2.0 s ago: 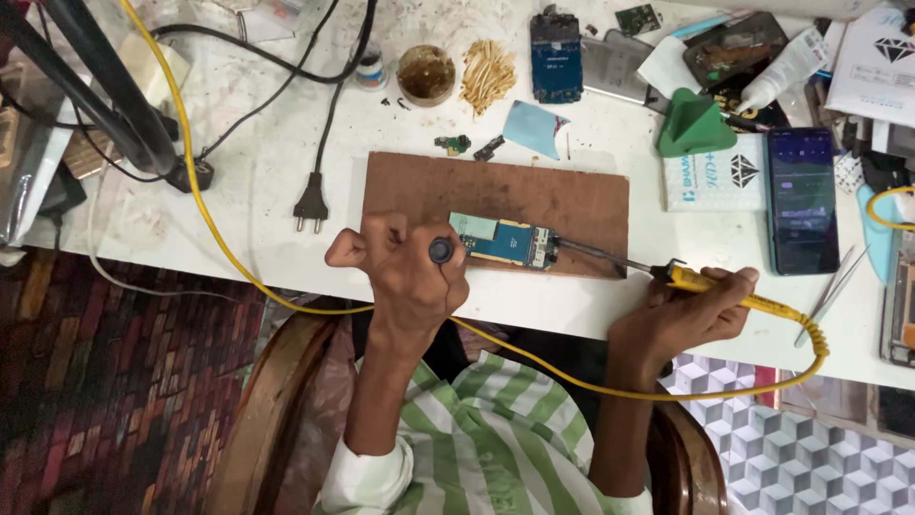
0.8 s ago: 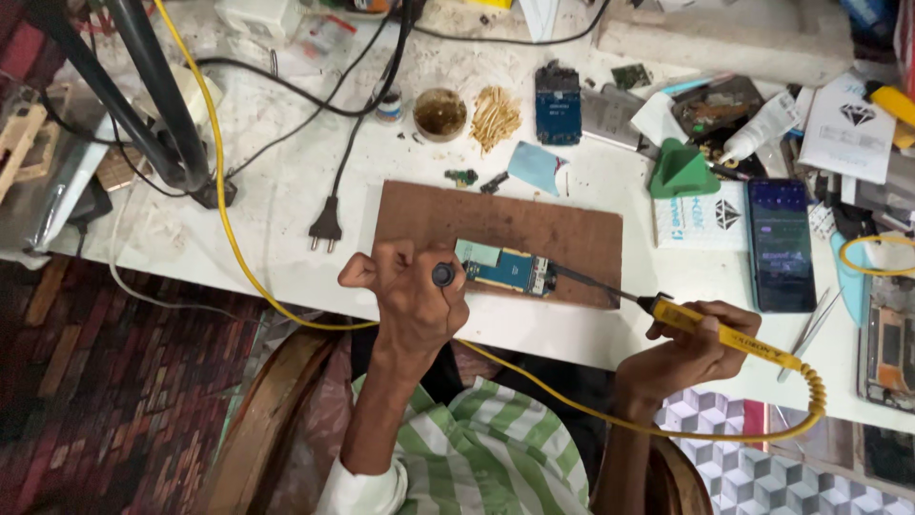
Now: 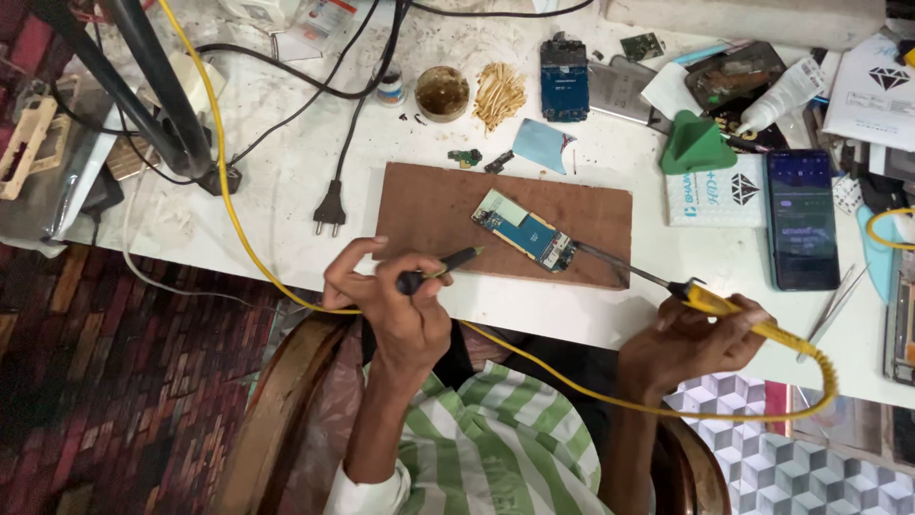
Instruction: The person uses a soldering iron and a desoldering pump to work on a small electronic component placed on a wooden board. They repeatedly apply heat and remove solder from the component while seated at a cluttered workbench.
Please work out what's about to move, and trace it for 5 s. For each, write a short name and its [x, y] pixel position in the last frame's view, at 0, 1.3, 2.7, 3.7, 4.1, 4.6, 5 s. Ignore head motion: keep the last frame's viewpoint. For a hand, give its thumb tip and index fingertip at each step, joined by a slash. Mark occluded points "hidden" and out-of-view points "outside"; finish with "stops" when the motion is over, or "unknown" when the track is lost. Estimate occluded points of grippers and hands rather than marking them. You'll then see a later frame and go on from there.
yellow soldering iron: [706, 300] [725, 302] [743, 308] [743, 304] [743, 308] [738, 306] [730, 309]
black and green screwdriver: [440, 266] [480, 208] [529, 144] [463, 231] [424, 244] [374, 241] [349, 244]
narrow blue phone circuit board: [525, 230] [525, 230] [525, 137] [502, 129] stops
brown wooden board: [503, 226] [503, 226] [503, 226] [509, 248] [508, 253] [507, 235] [507, 235]
left hand: [429, 272]/[429, 260] [478, 217]/[485, 206] [525, 173]/[531, 159] [441, 276]/[456, 260] [449, 287]/[466, 269] [482, 301]/[448, 305] [346, 271]/[333, 254]
right hand: [764, 322]/[740, 303] [775, 331]/[742, 300] [793, 338]/[758, 307] [791, 331]/[746, 311] [792, 332]/[746, 311] [787, 332]/[745, 307] [775, 328]/[734, 308]

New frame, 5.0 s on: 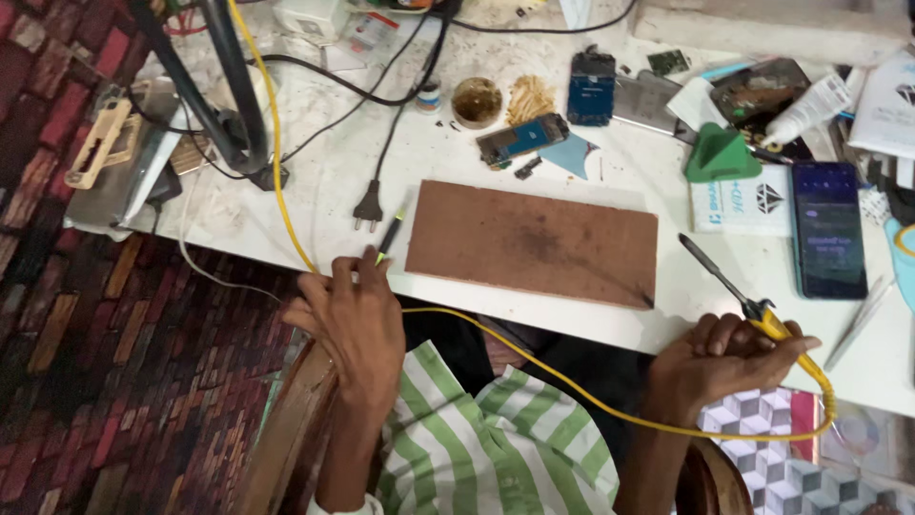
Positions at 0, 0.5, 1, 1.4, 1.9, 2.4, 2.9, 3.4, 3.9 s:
small dark electronic component: [528, 167] [540, 196] [553, 227] [564, 253] [565, 255] [539, 261] [545, 270] stops
left hand: [382, 268]/[371, 251] [508, 185]/[525, 170] [540, 174]/[553, 150] [537, 272]/[554, 245] [536, 259]/[557, 249] [536, 282]/[524, 258] [480, 277]/[466, 255] [388, 278]/[376, 264] [394, 276]/[379, 265]
right hand: [820, 347]/[775, 326] [838, 357]/[800, 326] [836, 357]/[792, 330] [831, 354]/[787, 328] [835, 347]/[782, 320] [832, 339]/[781, 316] [831, 347]/[786, 318] [827, 353]/[783, 310] [830, 350]/[780, 314]

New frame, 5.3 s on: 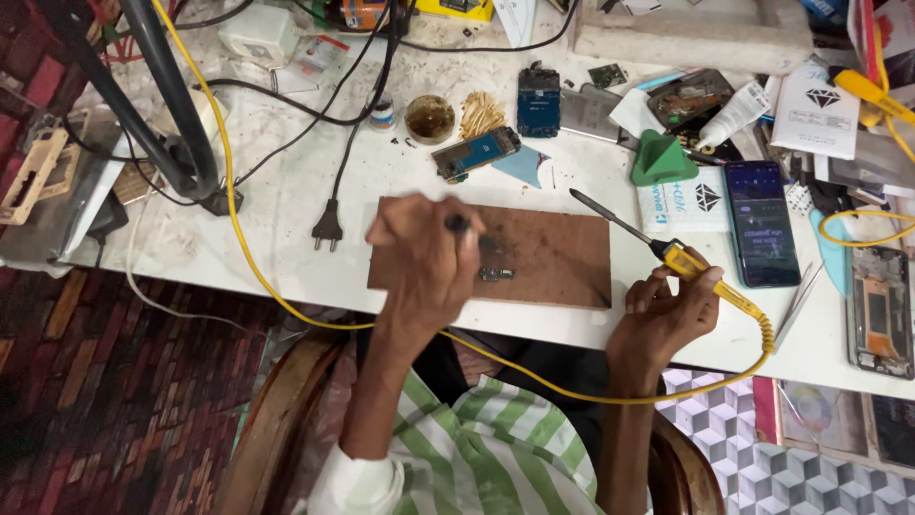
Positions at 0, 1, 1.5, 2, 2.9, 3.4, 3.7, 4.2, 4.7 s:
yellow soldering iron: [681, 262] [693, 259] [667, 264] [661, 263] [655, 238] [571, 155] [547, 167] [547, 168] [548, 178]
black and green screwdriver: [457, 226] [505, 186] [456, 241] [473, 231] [482, 245] [468, 239] stops
narrow blue phone circuit board: [478, 152] [552, 163] [544, 167] stops
left hand: [475, 232]/[476, 223] [520, 205]/[515, 187] [459, 230]/[462, 242] [478, 231]/[484, 244] [486, 243]/[488, 256] [478, 240]/[482, 254] stops
right hand: [722, 277]/[678, 254] [733, 279]/[687, 254] [703, 276]/[668, 254] [700, 280]/[664, 255] [684, 250]/[664, 226] [565, 163]/[570, 139] [542, 175]/[546, 149] [544, 177]/[546, 155] [549, 184]/[547, 162]

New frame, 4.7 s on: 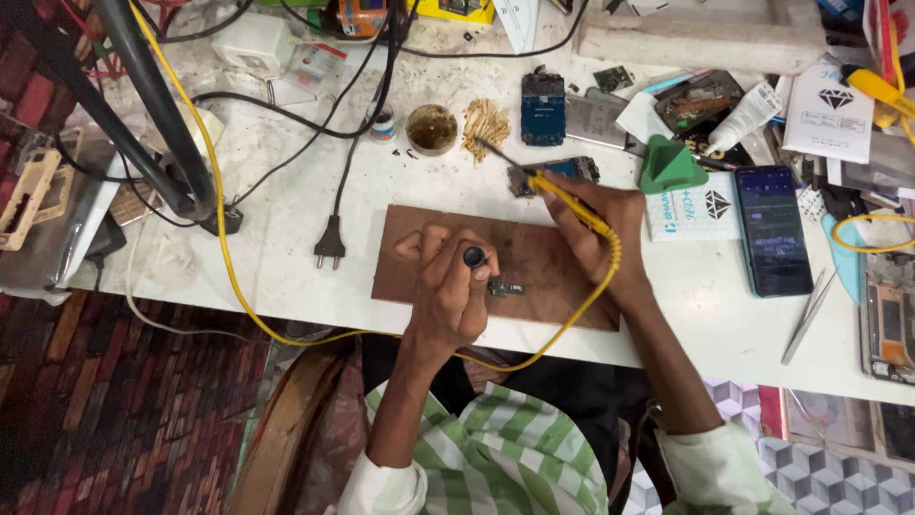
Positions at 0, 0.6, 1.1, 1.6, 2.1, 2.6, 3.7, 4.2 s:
yellow soldering iron: [553, 190] [556, 190] [552, 189] [543, 179] [546, 174] [558, 188] [546, 199] [581, 202]
right hand: [555, 197]/[552, 174] [558, 194]/[553, 173] [557, 196]/[547, 172] [539, 193]/[537, 164] [538, 185]/[542, 152] [563, 196]/[555, 170] [561, 205]/[544, 184] [592, 208]/[583, 189]

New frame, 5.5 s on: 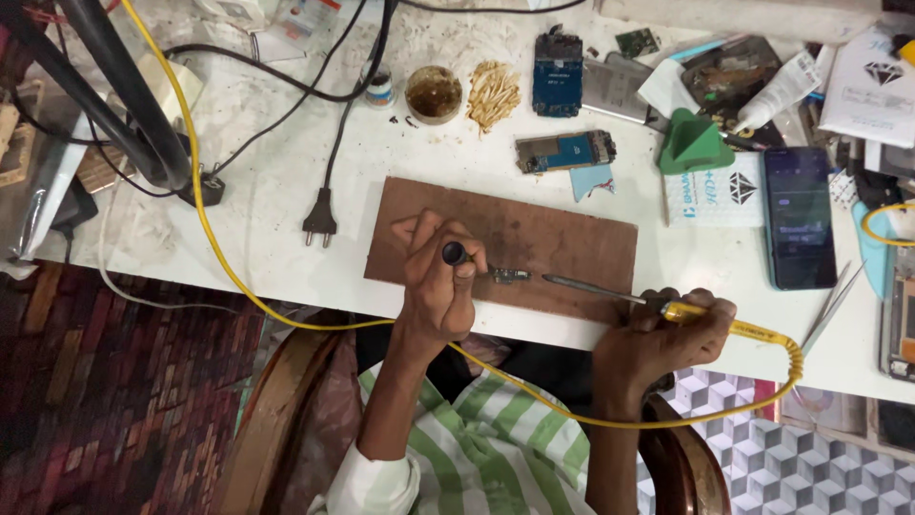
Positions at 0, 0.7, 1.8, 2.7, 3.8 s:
yellow soldering iron: [683, 310] [669, 299] [670, 307] [658, 342] [645, 324]
right hand: [731, 309]/[690, 308] [717, 293]/[676, 296] [726, 307]/[686, 308] [714, 345]/[681, 344] [685, 313]/[656, 341]

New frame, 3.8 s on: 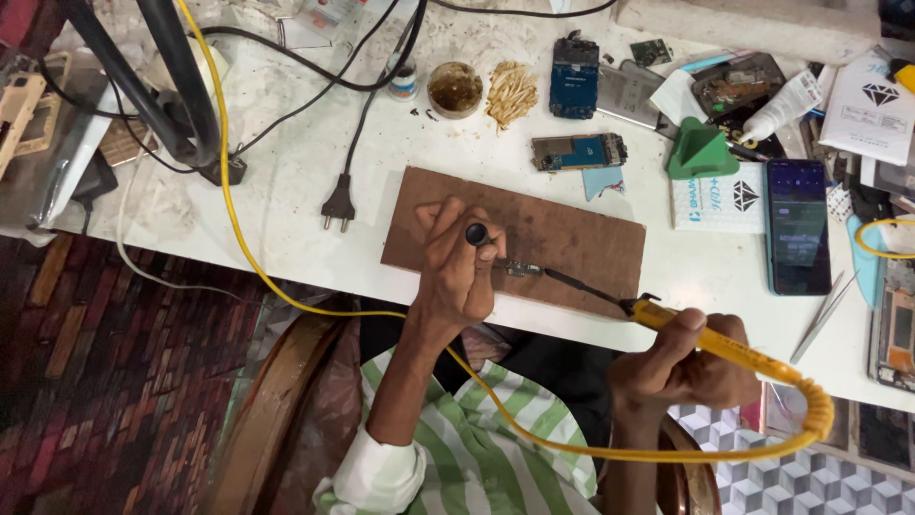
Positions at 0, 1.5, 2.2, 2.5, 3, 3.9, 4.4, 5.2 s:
yellow soldering iron: [661, 318] [683, 325] [690, 322] [690, 326] [688, 326] [700, 328] [698, 312] [669, 315]
black and green screwdriver: [479, 236] [477, 236] [464, 240] [485, 243] [476, 242] [464, 257] [445, 242] [466, 257]
left hand: [490, 234]/[492, 246] [488, 236]/[491, 244] [478, 242]/[486, 241] [496, 239]/[496, 249] [488, 248]/[495, 244] [481, 258]/[487, 253] [460, 249]/[453, 224] [476, 256]/[481, 250]
right hand: [702, 307]/[669, 335] [728, 316]/[702, 330] [745, 333]/[696, 321] [741, 332]/[691, 326] [736, 329]/[694, 327] [746, 334]/[712, 331] [744, 335]/[697, 328] [721, 312]/[672, 312]

